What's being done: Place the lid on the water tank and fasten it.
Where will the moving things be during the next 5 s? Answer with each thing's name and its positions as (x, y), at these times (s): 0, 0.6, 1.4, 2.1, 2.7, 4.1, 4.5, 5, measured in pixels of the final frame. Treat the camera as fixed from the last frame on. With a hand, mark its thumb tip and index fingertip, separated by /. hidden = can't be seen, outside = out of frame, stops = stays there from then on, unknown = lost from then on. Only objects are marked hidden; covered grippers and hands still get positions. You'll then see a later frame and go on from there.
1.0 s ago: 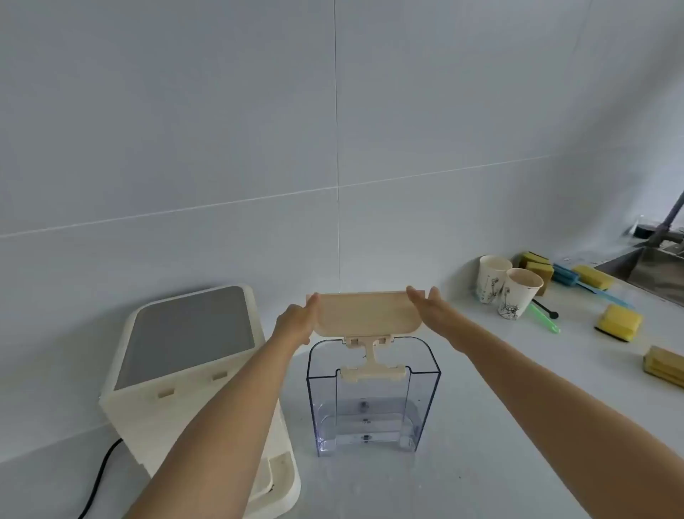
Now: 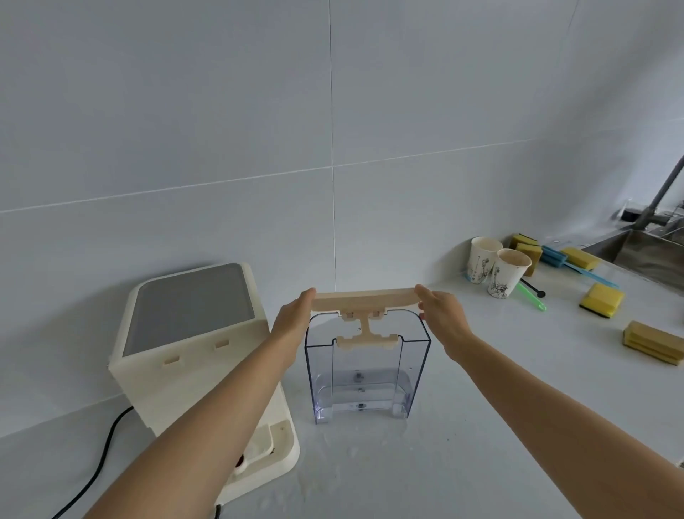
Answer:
beige tank lid: (364, 301) (366, 323) (365, 326) (362, 327) (371, 340) (375, 336) (367, 334) (364, 328)
clear plastic water tank: (363, 372) (363, 372) (364, 376) (365, 376) (372, 400) (368, 405) (367, 389) (365, 381)
left hand: (313, 289)/(316, 303) (316, 331)/(306, 312) (331, 334)/(311, 346) (329, 325)/(311, 347) (348, 319)/(343, 323) (398, 370)/(355, 327) (363, 372)/(343, 340) (334, 354)/(325, 329)
right hand: (418, 288)/(421, 305) (420, 325)/(418, 320) (402, 301)/(420, 289) (381, 315)/(396, 322) (372, 343)/(390, 348) (346, 313)/(347, 302) (371, 310)/(377, 303) (381, 326)/(386, 303)

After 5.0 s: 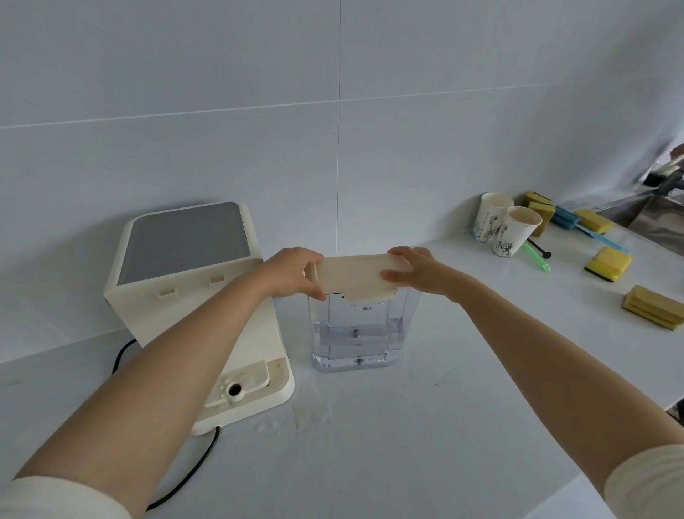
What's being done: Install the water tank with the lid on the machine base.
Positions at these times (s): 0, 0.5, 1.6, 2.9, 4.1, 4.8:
beige tank lid: (361, 274) (364, 273) (343, 252) (181, 251) (201, 285) (199, 288)
clear plastic water tank: (359, 325) (359, 326) (347, 316) (189, 330) (208, 355) (208, 359)
left hand: (329, 297)/(322, 273) (344, 328)/(309, 272) (327, 316)/(299, 283) (156, 342)/(144, 303) (176, 366)/(156, 325) (181, 370)/(156, 342)
right hand: (379, 272)/(386, 251) (394, 317)/(417, 252) (380, 309)/(382, 258) (229, 320)/(229, 264) (237, 348)/(249, 291) (239, 352)/(253, 293)

